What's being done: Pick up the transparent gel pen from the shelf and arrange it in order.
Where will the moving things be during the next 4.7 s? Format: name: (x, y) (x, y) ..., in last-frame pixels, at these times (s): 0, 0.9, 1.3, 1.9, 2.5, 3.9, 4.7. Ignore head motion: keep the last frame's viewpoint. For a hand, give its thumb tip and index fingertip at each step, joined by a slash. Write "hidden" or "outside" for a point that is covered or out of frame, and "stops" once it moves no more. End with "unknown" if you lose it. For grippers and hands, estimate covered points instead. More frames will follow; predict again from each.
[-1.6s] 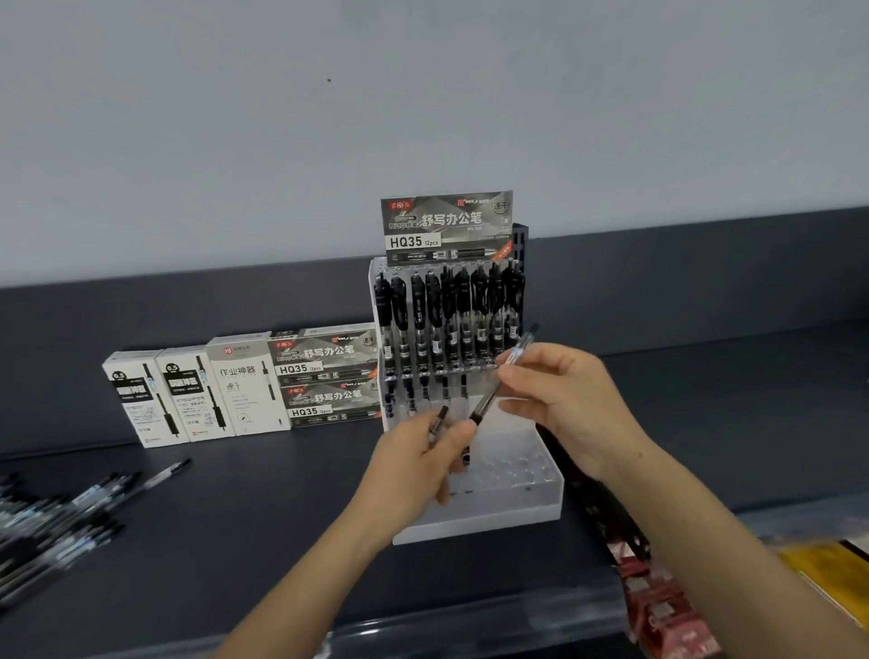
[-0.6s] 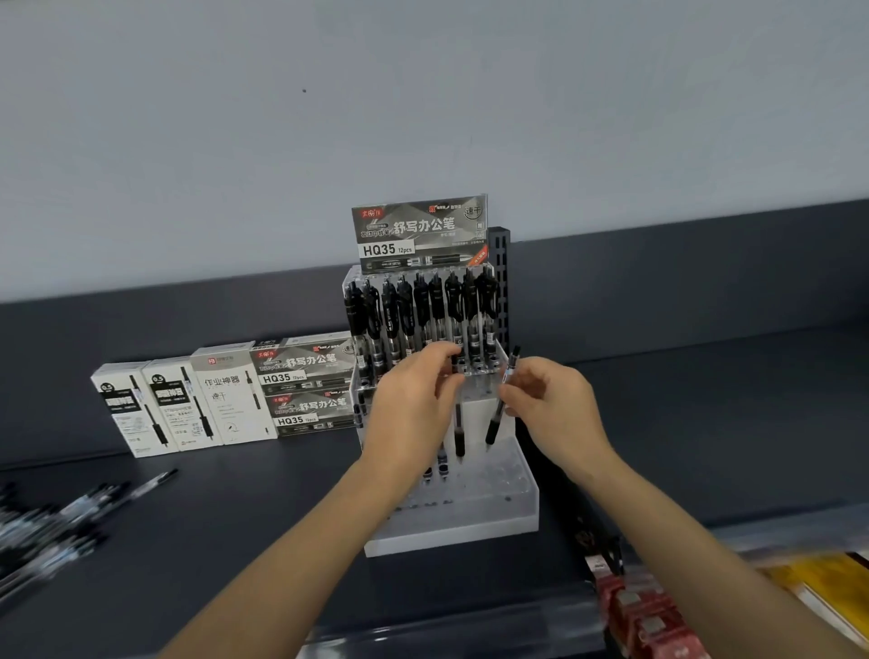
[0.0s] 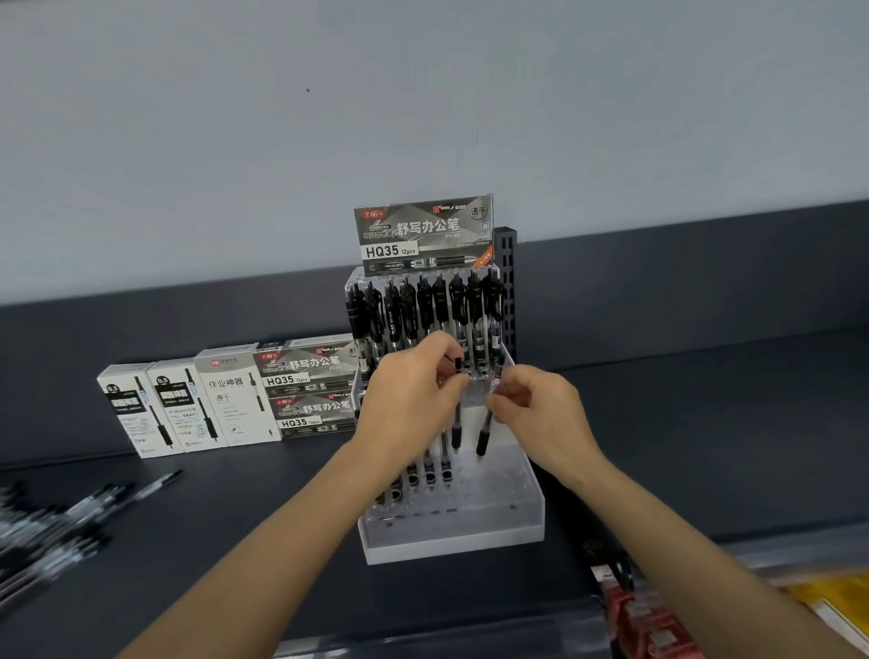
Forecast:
transparent gel pen with black grip: (490, 412) (479, 430) stops
transparent gel pen with black grip: (458, 406) (458, 433) stops
left hand: (465, 369)/(460, 350) (464, 392)/(458, 389) (461, 381)/(457, 369) (416, 414)/(399, 382) (120, 519)/(112, 496) outside outside
right hand: (488, 397)/(491, 403) (474, 407)/(482, 417) (470, 412)/(474, 413) (457, 425)/(469, 421) (174, 536)/(171, 509) outside/(3, 528) outside

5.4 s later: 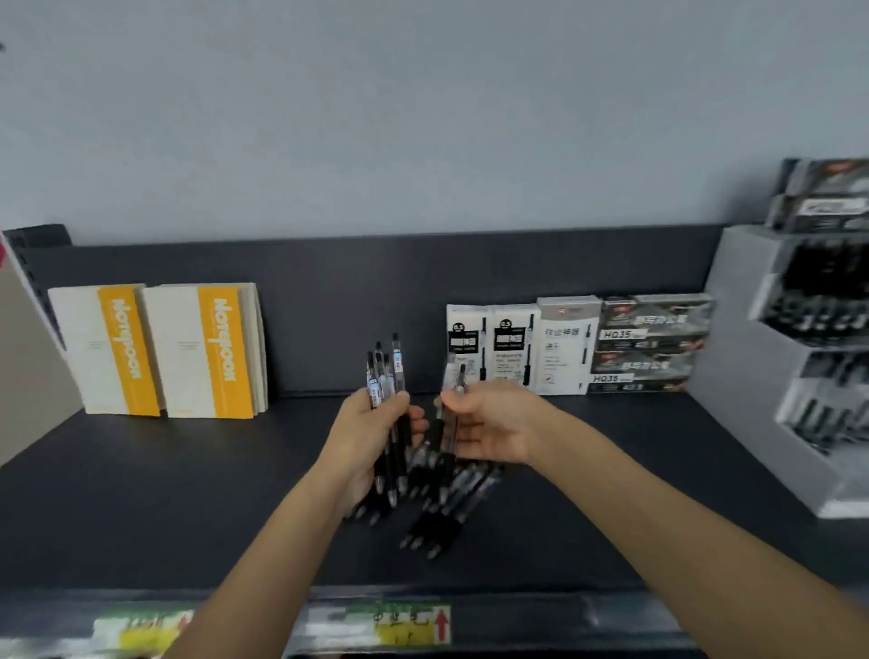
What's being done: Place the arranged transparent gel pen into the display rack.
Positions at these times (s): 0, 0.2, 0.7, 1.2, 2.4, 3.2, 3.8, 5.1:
bunch of transparent gel pens: (388, 421) (511, 416) (854, 413) outside outside outside outside outside
transparent gel pen with black grip: (440, 414) (548, 405) (770, 398) outside outside outside outside hidden
transparent gel pen with black grip: (454, 432) (565, 433) (856, 432) outside outside outside outside hidden
left hand: (407, 394)/(413, 401) (508, 392)/(513, 386) (756, 389)/(749, 383) (838, 407)/(831, 405) (839, 434)/(828, 435) outside/(863, 390) (851, 390)/(836, 406) outside
right hand: (436, 401)/(434, 404) (543, 398)/(536, 398) (792, 388)/(783, 404) outside outside outside outside outside

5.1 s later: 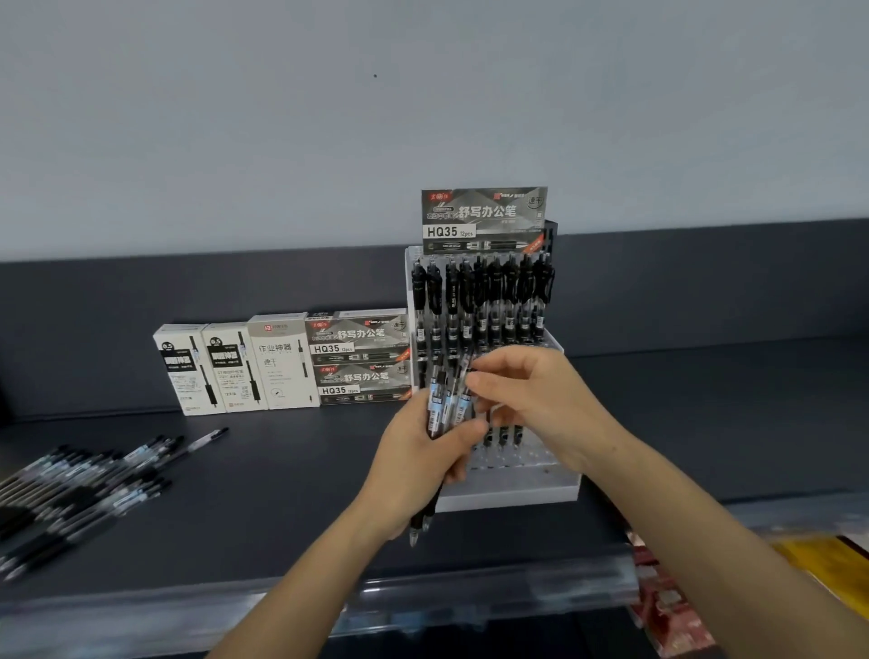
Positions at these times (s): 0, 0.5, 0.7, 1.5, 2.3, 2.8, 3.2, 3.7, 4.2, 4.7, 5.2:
bunch of transparent gel pens: (436, 438) (501, 429) (494, 439) (505, 448) (518, 440) (501, 443) (505, 450) (503, 452) (448, 446) (416, 446) (410, 452)
transparent gel pen with black grip: (459, 397) (551, 394) (569, 374) (543, 394) (543, 396) (543, 398) (543, 398) (543, 398) hidden hidden hidden
transparent gel pen with black grip: hidden hidden hidden hidden (548, 397) (571, 375) (563, 384) (559, 402) hidden hidden hidden
transparent gel pen with black grip: hidden hidden hidden hidden hidden hidden hidden hidden (515, 381) (482, 392) (478, 406)
left hand: (480, 419)/(475, 409) (538, 403)/(530, 406) (515, 421)/(516, 421) (533, 421)/(522, 419) (552, 406)/(541, 407) (530, 409)/(509, 431) (524, 418)/(517, 439) (527, 429)/(535, 436) (464, 425)/(472, 436) (430, 425)/(433, 451) (427, 425)/(426, 452)
right hand: (464, 379)/(462, 378) (577, 351)/(568, 359) (605, 316)/(603, 325) (549, 359)/(546, 346) (551, 375)/(555, 376) (584, 351)/(583, 356) (568, 358)/(575, 366) (540, 397)/(539, 389) (527, 354)/(527, 355) (488, 357)/(487, 354) (484, 369)/(484, 365)

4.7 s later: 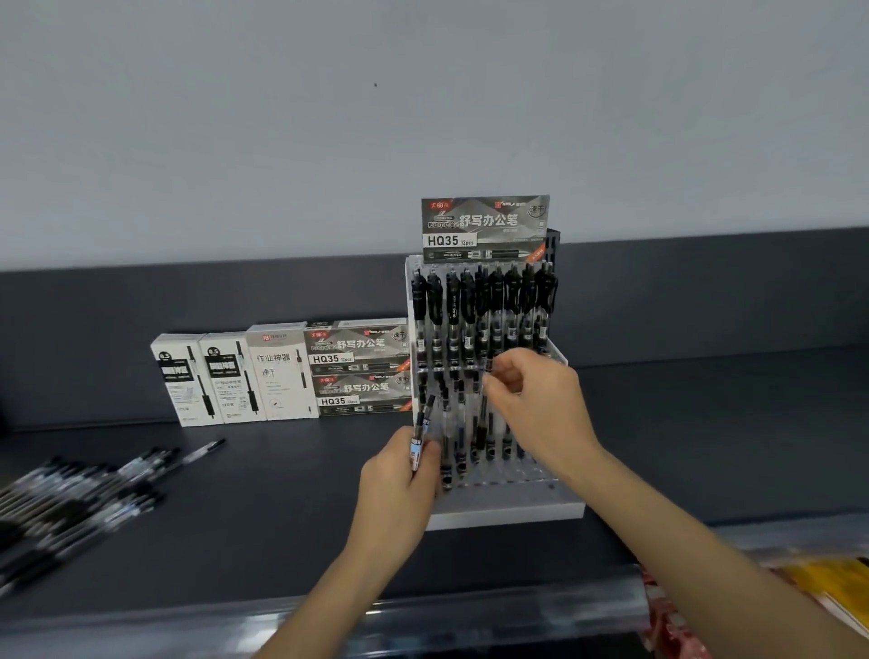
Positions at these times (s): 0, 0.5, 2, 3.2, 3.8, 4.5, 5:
transparent gel pen with black grip: (483, 405) (480, 419) (480, 433) hidden hidden hidden hidden
transparent gel pen with black grip: hidden hidden (443, 413) (527, 399) (513, 426) hidden hidden
left hand: (430, 440)/(432, 467) (427, 439)/(425, 468) (450, 406)/(462, 433) (494, 439)/(486, 417) (474, 430)/(467, 416) (405, 452)/(399, 425) (118, 522)/(106, 497)
right hand: (489, 369)/(489, 366) (486, 381)/(485, 377) (516, 372)/(519, 372) (538, 359)/(541, 358) (509, 394)/(515, 394) (434, 437)/(424, 424) (200, 509)/(204, 482)

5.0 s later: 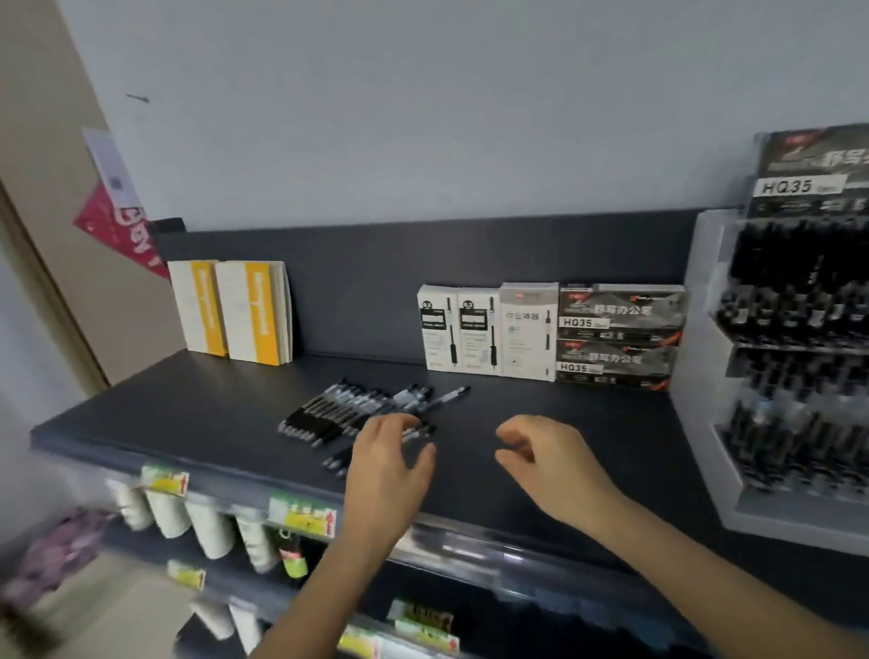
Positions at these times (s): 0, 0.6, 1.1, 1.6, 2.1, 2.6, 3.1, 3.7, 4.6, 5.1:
second bunch of transparent gel pens: (315, 409) (317, 410) (321, 402) (323, 380) (336, 387) (416, 370) (639, 363) (840, 428) outside outside
transparent gel pen with black grip: (440, 401) (440, 401) (439, 404) (437, 407) (440, 409) (502, 363) (733, 382) outside hidden hidden
left hand: (430, 441)/(417, 417) (331, 421)/(315, 393) (323, 413)/(317, 402) (326, 392)/(319, 386) (341, 393)/(337, 386) (427, 374)/(422, 375) (658, 377)/(641, 381) outside/(857, 443) outside outside
right hand: (497, 446)/(492, 423) (395, 412)/(398, 402) (403, 387)/(404, 380) (444, 396)/(447, 401) (439, 394)/(440, 391) (494, 348)/(493, 343) (734, 362)/(737, 366) outside outside outside

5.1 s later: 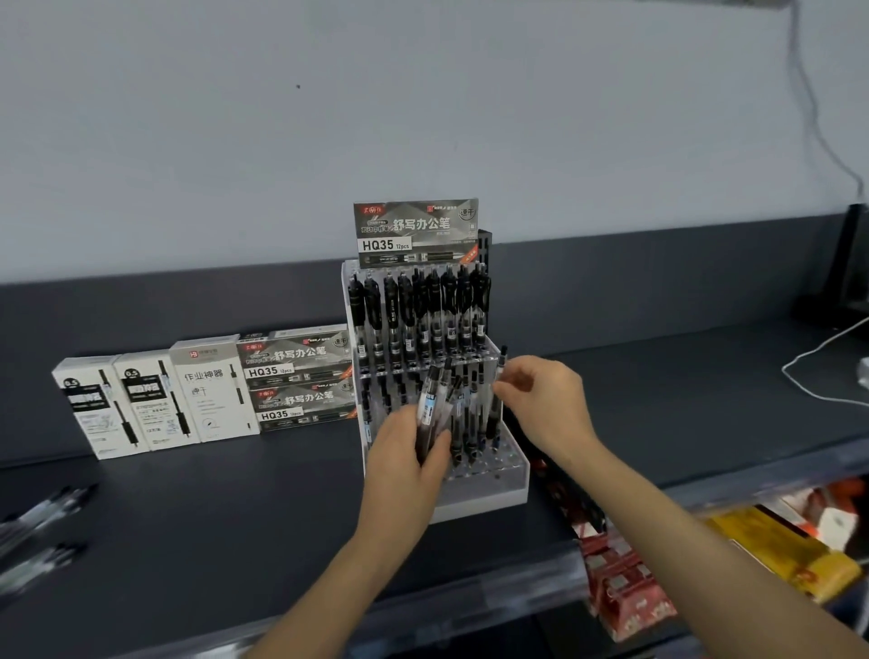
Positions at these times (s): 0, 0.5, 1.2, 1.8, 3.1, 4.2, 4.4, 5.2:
second bunch of transparent gel pens: (429, 428) (434, 431) (439, 432) (432, 440) (341, 471) (407, 458) (383, 442) (384, 436)
transparent gel pen with black grip: (497, 397) (489, 418) hidden hidden hidden hidden hidden hidden
transparent gel pen with black grip: hidden hidden (527, 377) (506, 414) (496, 400) (496, 400) hidden hidden
transparent gel pen with black grip: hidden hidden hidden hidden hidden (416, 472) (444, 440) (446, 430)
left hand: (447, 428)/(442, 444) (456, 433)/(447, 429) (458, 432)/(450, 437) (448, 430)/(439, 456) (363, 456)/(345, 484) (429, 449)/(421, 457) (409, 427)/(413, 440) (397, 422)/(393, 457)
right hand: (498, 378)/(497, 382) (492, 402)/(494, 394) (529, 357)/(533, 353) (506, 389)/(514, 378) (402, 428)/(412, 446) (415, 430)/(405, 422) (459, 385)/(455, 385) (448, 397)/(447, 392)

